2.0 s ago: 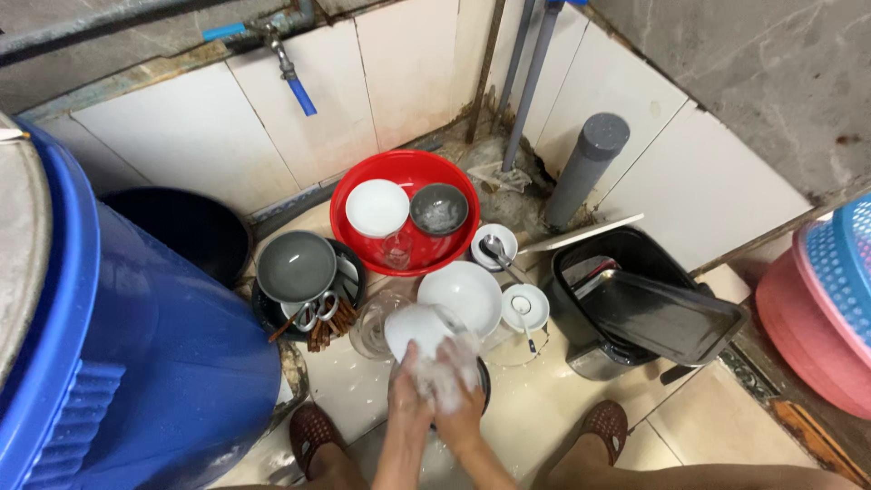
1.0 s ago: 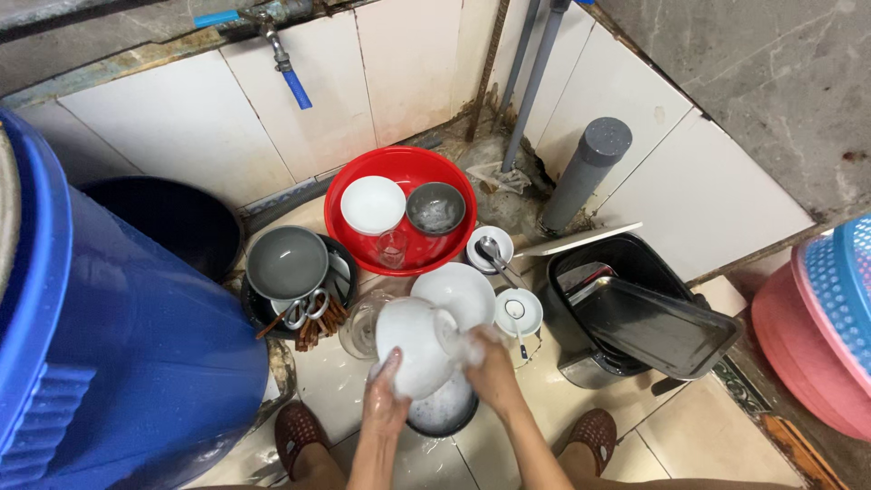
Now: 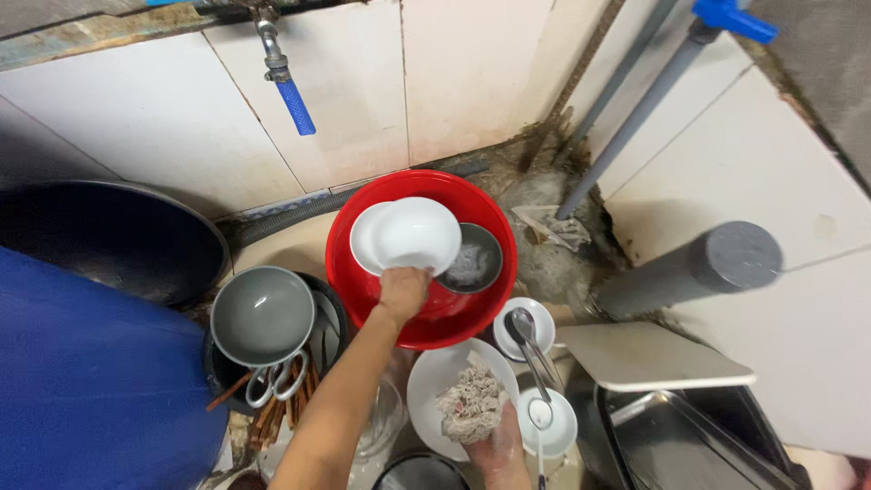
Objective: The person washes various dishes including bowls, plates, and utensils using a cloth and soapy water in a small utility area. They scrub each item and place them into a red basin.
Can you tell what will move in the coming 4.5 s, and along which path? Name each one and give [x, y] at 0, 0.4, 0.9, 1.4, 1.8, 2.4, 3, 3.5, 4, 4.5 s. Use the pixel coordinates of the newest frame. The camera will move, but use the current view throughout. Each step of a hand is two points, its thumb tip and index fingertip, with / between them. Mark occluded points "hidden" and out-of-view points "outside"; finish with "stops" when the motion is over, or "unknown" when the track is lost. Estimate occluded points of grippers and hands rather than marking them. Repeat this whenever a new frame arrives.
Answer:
small white bowl: [416, 237] [390, 241] stops
large white bowl: [442, 388] [442, 388] [442, 388] [466, 398] [461, 435] outside outside outside outside outside
soapy dishcloth: [471, 400] [450, 372] [452, 399] [439, 396] [435, 388] [427, 372] [430, 402] [431, 463] [428, 444] [391, 429]
left hand: [428, 275]/[422, 281] [402, 279]/[403, 279] [410, 276]/[410, 267] [409, 331]/[409, 313] [408, 394]/[398, 373] [386, 456]/[403, 423] [395, 477]/[364, 424] [360, 474]/[316, 426] [377, 459]/[356, 412] [390, 447]/[378, 417]
right hand: [495, 383]/[472, 371] [472, 355]/[453, 347] [445, 395]/[449, 385] [431, 408]/[433, 401] [438, 434]/[444, 418] [421, 418]/[424, 385] [422, 432]/[426, 392] [437, 485]/[433, 458] [447, 468]/[455, 413] [396, 464]/[396, 430]

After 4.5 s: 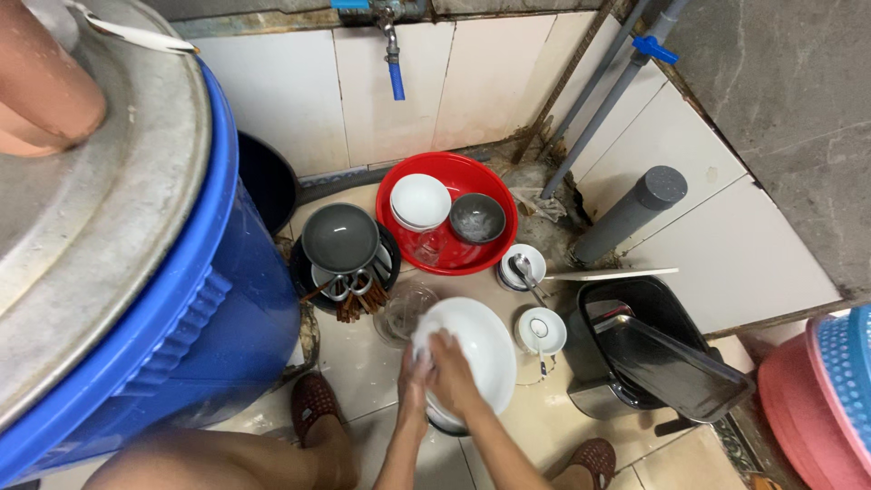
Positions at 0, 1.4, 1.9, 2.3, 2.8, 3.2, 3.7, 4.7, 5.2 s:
large white bowl: [467, 357] [461, 371] [462, 372] [458, 359] [470, 370] [482, 369] [478, 375] [475, 366] [472, 373]
soapy dishcloth: [426, 340] [468, 343] [461, 319] [442, 393] [540, 360] [527, 317] [509, 313] [509, 335] [517, 324]
left hand: [426, 351]/[409, 341] [434, 360]/[418, 342] [430, 360]/[413, 340] [445, 356]/[416, 336] [407, 351]/[431, 358] [465, 400]/[471, 379] [479, 408]/[486, 391] [475, 386]/[480, 374] [444, 369]/[456, 354]
right hand: [430, 367]/[430, 342] [460, 363]/[470, 344] [456, 346]/[466, 320] [430, 419]/[434, 379] [530, 356]/[506, 346] [522, 320]/[512, 316] [494, 320]/[509, 297] [481, 338]/[495, 319] [514, 325]/[499, 318]

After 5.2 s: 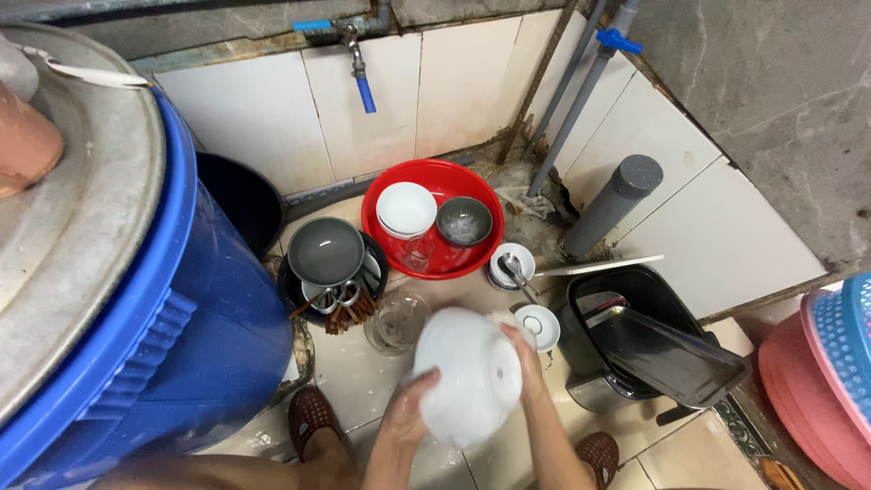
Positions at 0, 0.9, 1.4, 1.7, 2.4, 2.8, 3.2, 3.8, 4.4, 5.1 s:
large white bowl: [465, 376] [461, 365] [445, 351] [432, 345] [435, 287] [410, 221] [406, 210] [460, 242] [442, 247] [466, 201]
dark gray bowl: [463, 220] [463, 220] [463, 220] [463, 220] [463, 220] [470, 222] [483, 209] [504, 185] [478, 214] [466, 225]
soapy dishcloth: [506, 324] [517, 326] [493, 324] [486, 350] [455, 416] stops
left hand: [436, 373]/[450, 358] [426, 356]/[440, 348] [435, 359]/[441, 350] [422, 359]/[428, 351] [438, 300]/[438, 299] [439, 247]/[433, 245] [425, 253]/[421, 254] [473, 283]/[474, 281] [473, 287]/[474, 287] [454, 256]/[450, 252]
right hand: [507, 325]/[493, 319] [513, 319]/[503, 313] [487, 332]/[484, 323] [483, 354]/[484, 337] [485, 319]/[481, 322] [468, 263]/[467, 260] [485, 254]/[485, 256] [515, 244]/[513, 241] [490, 261]/[489, 263] [485, 272]/[481, 267]

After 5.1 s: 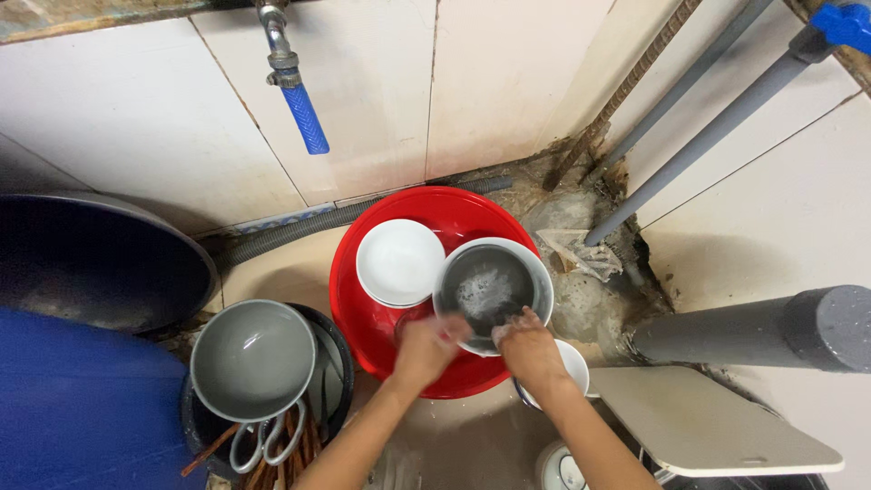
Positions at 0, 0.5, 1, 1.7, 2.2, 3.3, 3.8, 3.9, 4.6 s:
small white bowl: [400, 261] [401, 262] [400, 258] [397, 230] [468, 262] stops
large white bowl: [493, 249] [493, 252] [486, 254] [496, 245] [477, 314] [458, 305] stops
dark gray bowl: [489, 289] [493, 295] [486, 299] [466, 268] hidden [464, 289] hidden hidden hidden
gray-green bowl: [253, 361] [253, 361] [253, 361] [253, 361] [253, 361] [273, 356] outside outside outside
left hand: [465, 331]/[462, 319] [390, 287]/[386, 283] [372, 282]/[349, 260] [376, 269]/[359, 245] [435, 286]/[417, 271] [270, 350]/[230, 339] [395, 437]/[347, 387] [424, 455]/[371, 397] outside/[374, 443]
right hand: [507, 346]/[503, 334] [506, 351]/[502, 344] [501, 350]/[498, 344] [483, 318]/[470, 289] [510, 315]/[504, 282] [359, 339]/[357, 330] outside outside outside/[461, 456]

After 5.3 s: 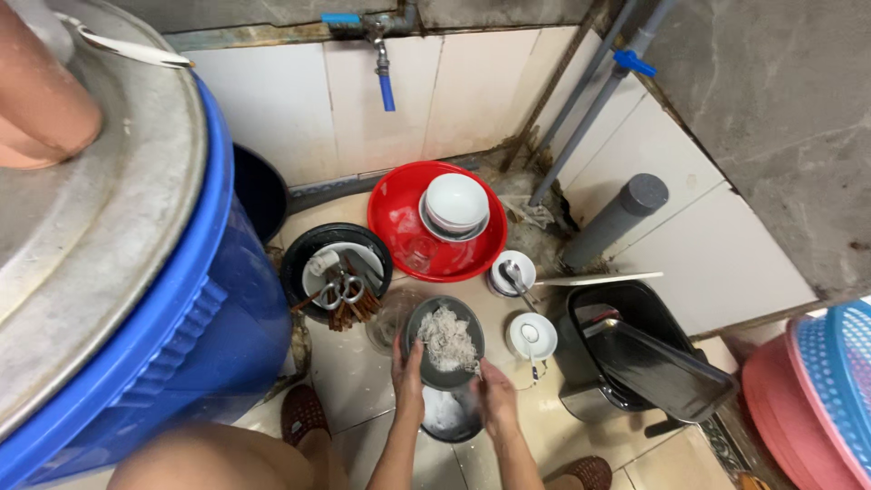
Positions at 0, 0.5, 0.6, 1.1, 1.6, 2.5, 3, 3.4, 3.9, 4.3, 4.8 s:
gray-green bowl: [444, 342] [460, 356] [472, 362] [473, 367] [476, 366] [466, 370] [472, 374] [455, 377] [448, 396] [455, 397] [475, 401]
soapy dishcloth: [446, 339] [441, 387] [437, 359] [442, 370] [441, 357] [440, 384] [442, 355] [439, 406] [488, 413] [482, 358] [487, 344]
left hand: [418, 334]/[402, 318] [429, 342]/[418, 332] [438, 350]/[428, 345] [436, 352]/[423, 347] [438, 354]/[429, 344] [436, 365]/[424, 349] [435, 365]/[419, 354] [434, 360]/[413, 358] [403, 369]/[429, 378] [443, 406]/[439, 382] [469, 433]/[478, 410]
right hand: [477, 366]/[470, 364] [447, 398]/[437, 375] [448, 370]/[441, 344] [444, 380]/[442, 351] [447, 376]/[441, 351] [451, 404]/[447, 377] [442, 377]/[443, 362] [429, 435]/[429, 400] [480, 367]/[457, 369] [482, 353]/[471, 349] [481, 342]/[498, 328]

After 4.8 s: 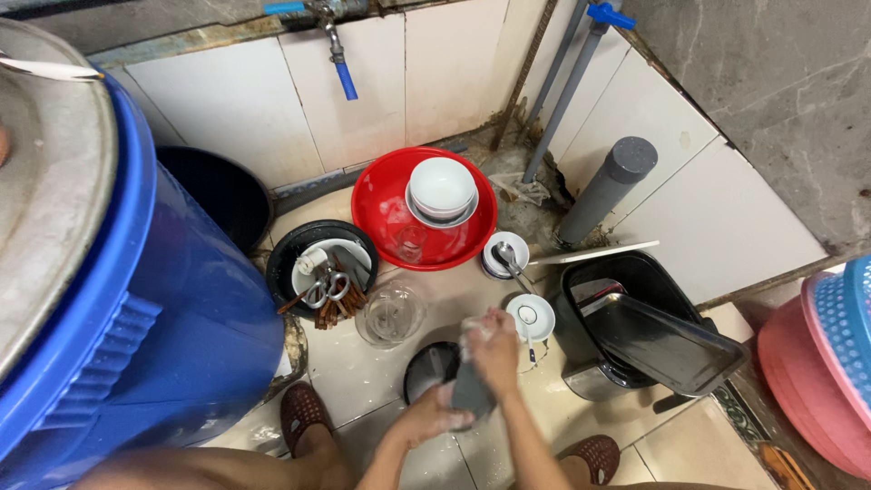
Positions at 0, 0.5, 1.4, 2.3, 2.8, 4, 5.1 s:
gray-green bowl: [471, 388] [469, 383] [451, 359] [429, 337] [431, 240] [433, 196] [433, 196]
soapy dishcloth: [479, 329] [475, 335] [494, 335] [458, 374] [476, 328] [521, 325] [522, 325]
small white bowl with spoons: [506, 255] [506, 255] [506, 255] [506, 255] [506, 255] [506, 255] [480, 296]
left hand: [468, 420]/[477, 396] [453, 414]/[465, 392] [421, 347]/[429, 349] [408, 333]/[426, 325] [452, 279]/[446, 272] [489, 291]/[480, 284] [458, 305]/[444, 303]
right hand: [475, 328]/[492, 312] [474, 334]/[466, 331] [495, 325]/[491, 320] [448, 392]/[457, 370] [497, 308]/[472, 308] [536, 313]/[517, 306] [538, 310]/[519, 309]

